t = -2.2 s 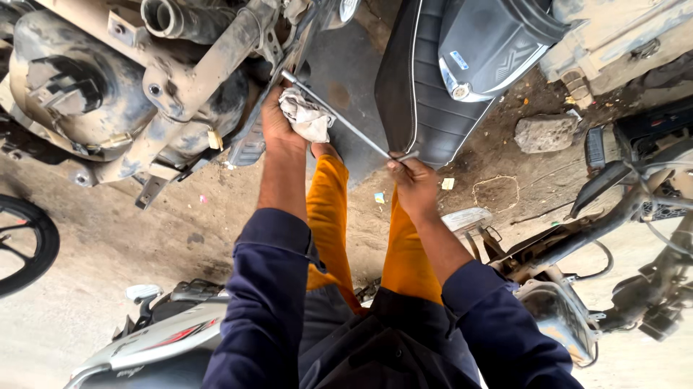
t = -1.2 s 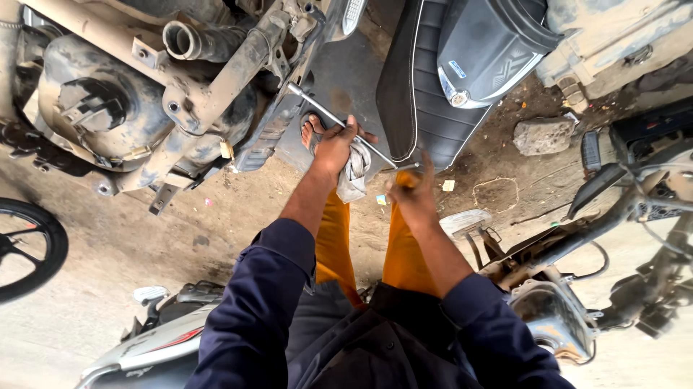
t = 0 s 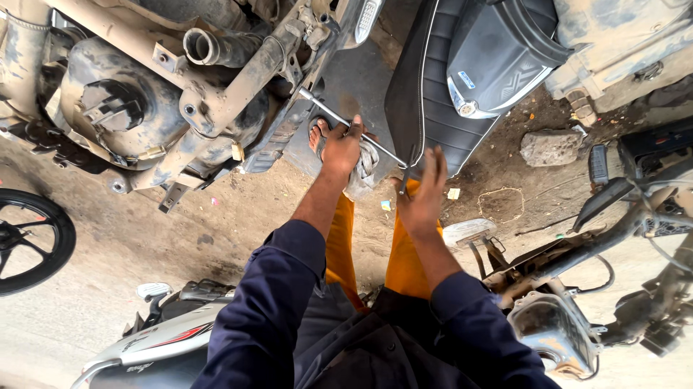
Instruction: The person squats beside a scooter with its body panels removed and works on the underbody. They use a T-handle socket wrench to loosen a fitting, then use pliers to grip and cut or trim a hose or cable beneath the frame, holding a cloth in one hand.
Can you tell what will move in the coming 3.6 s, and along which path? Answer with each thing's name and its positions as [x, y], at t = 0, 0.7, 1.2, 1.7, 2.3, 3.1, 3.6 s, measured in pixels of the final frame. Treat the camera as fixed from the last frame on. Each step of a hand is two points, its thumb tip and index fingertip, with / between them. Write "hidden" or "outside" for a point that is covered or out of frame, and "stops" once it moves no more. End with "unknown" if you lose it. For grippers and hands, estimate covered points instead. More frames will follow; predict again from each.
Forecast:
steel T-handle socket wrench: [354, 129] [353, 135] [353, 131] [352, 133] [349, 127] [473, 44] hidden
crumpled white cloth: [365, 165] [356, 171] [362, 167] [359, 165] [163, 143] [155, 128] [151, 136]
left hand: [357, 117]/[366, 131] [349, 119]/[357, 133] [349, 116]/[360, 127] [344, 116]/[355, 128] [167, 122]/[164, 112] [212, 31]/[184, 23] [214, 32]/[177, 21]
right hand: [397, 183]/[428, 159] [406, 177]/[398, 182] [412, 175]/[406, 191] [415, 164]/[404, 185] [392, 167]/[383, 150] [467, 93]/[461, 99] outside

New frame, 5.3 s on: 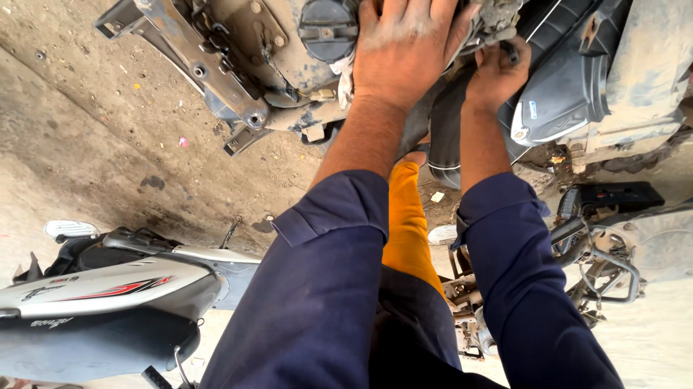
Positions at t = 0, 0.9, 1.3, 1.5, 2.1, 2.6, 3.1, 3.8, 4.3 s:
left hand: [471, 9]/outside [462, 3]/outside [463, 3]/outside [464, 2]/outside [467, 2]/outside [472, 2]/outside outside outside [464, 3]/outside
right hand: [493, 36]/[509, 27] [390, 108]/[396, 89] [390, 104]/[397, 84] [384, 98]/[394, 85] [382, 93]/[398, 82] [413, 123]/[417, 102] [489, 31]/[494, 21] [488, 20]/[495, 13] [472, 51]/[477, 50]

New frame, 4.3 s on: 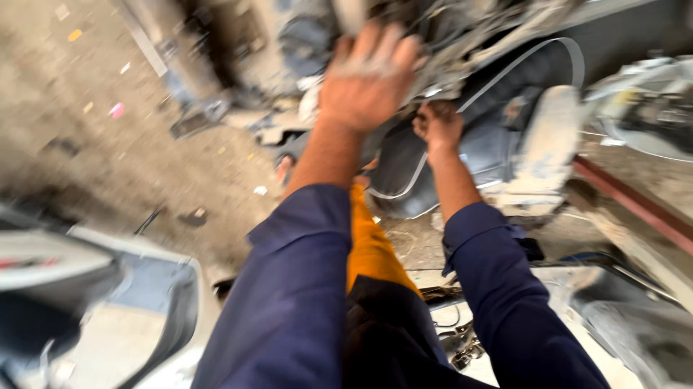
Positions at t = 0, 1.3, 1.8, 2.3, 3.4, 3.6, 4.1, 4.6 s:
crumpled white cloth: [310, 102] [324, 79] [316, 96] [302, 100] [230, 253] [274, 211] [399, 172] hidden
teal-handled long-nose pliers: hidden hidden hidden [461, 214] [395, 144] [378, 170] [440, 148] [441, 134]
left hand: [417, 66]/[405, 45] [385, 75]/[394, 59] [393, 74]/[401, 60] [400, 74]/[402, 58] [245, 218]/[253, 206] [323, 204]/[326, 176] [406, 137]/[397, 118] [382, 166]/[382, 139]

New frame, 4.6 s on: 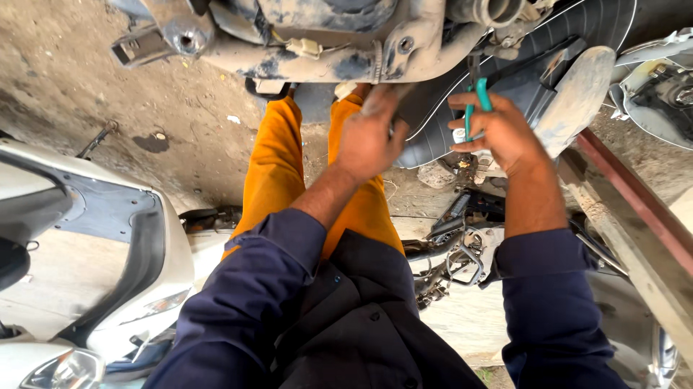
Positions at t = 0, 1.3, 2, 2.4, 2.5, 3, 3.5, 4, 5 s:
crumpled white cloth: hidden [336, 122] [347, 108] [321, 114] [322, 111] [331, 102] [330, 103] [405, 128] [418, 125]
teal-handled long-nose pliers: [476, 92] [497, 99] [488, 102] [464, 142] [438, 157] [415, 127] [434, 111] [420, 146] [446, 140]
left hand: [401, 124]/[408, 89] [411, 106]/[404, 82] [416, 81]/[414, 54] [394, 88]/[397, 65] [390, 90]/[392, 74] [395, 86]/[400, 66] [398, 87]/[406, 69] [397, 75]/[403, 75] [443, 51]/[457, 64]
right hand: [471, 131]/[453, 104] [491, 138]/[490, 130] [481, 142]/[472, 114] [452, 186]/[440, 154] [433, 196]/[420, 161] [409, 162]/[396, 135] [435, 129]/[427, 120] [408, 167]/[404, 149] [444, 167]/[430, 147]

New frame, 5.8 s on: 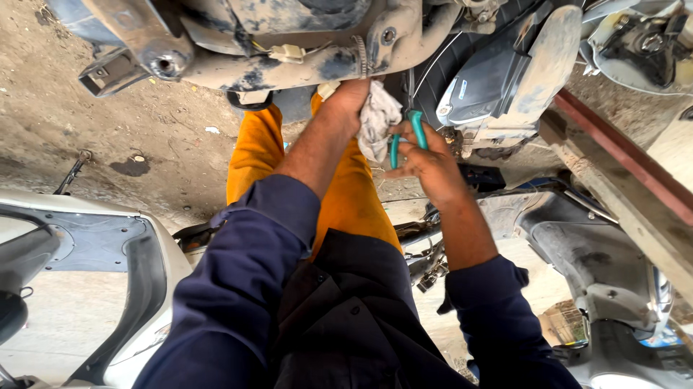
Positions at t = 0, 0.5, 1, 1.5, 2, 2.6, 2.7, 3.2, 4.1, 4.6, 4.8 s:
crumpled white cloth: [378, 120] [372, 121] [379, 118] [369, 121] [382, 125] [394, 111] [399, 111] [399, 121] [406, 113] [395, 117] [387, 122]
teal-handled long-nose pliers: [409, 121] [399, 104] [405, 96] [389, 83] [413, 94] [406, 92] [409, 111] [414, 94] [422, 112] [409, 87] [404, 77]
left hand: [383, 51]/[391, 60] [375, 56]/[383, 63] [378, 58]/[393, 62] [362, 61]/[357, 55] [364, 66]/[376, 67] [383, 54]/[387, 52] [383, 56]/[383, 51] [391, 44]/[404, 42] [387, 43]/[373, 32] [395, 48]/[369, 46] [392, 49]/[372, 50]
right hand: [403, 148]/[394, 125] [390, 135]/[386, 101] [411, 100]/[396, 87] [380, 107]/[375, 80] [410, 116]/[403, 97] [397, 103]/[391, 87] [399, 96]/[394, 89] [404, 119]/[400, 92] [397, 83]/[393, 78] [396, 69]/[402, 70] [394, 79]/[394, 89]

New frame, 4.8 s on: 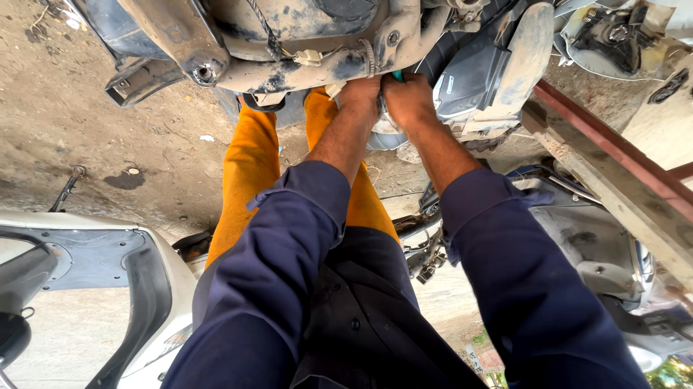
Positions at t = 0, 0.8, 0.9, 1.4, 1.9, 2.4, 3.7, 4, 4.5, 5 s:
crumpled white cloth: [383, 119] [370, 110] [367, 109] [353, 111] [354, 111] [284, 150] hidden hidden [226, 111] [77, 41]
teal-handled long-nose pliers: [397, 76] [386, 157] [383, 162] [392, 131] [397, 114] [313, 170] [208, 27] [209, 19] [213, 7] [224, 6]
left hand: [385, 49]/[365, 51] [356, 45]/[340, 49] [348, 48]/[339, 51] [346, 46]/[349, 44] [352, 50]/[350, 57] [333, 161]/[318, 164] [236, 34]/outside [238, 31]/outside [243, 12]/outside [234, 12]/outside
right hand: [388, 78]/[388, 87] [377, 163]/[376, 171] [372, 169]/[371, 175] [380, 147]/[378, 143] [385, 131]/[392, 118] [410, 97]/[394, 91] [507, 41]/[498, 34] outside [413, 52]/[426, 46] [348, 48]/[362, 29]

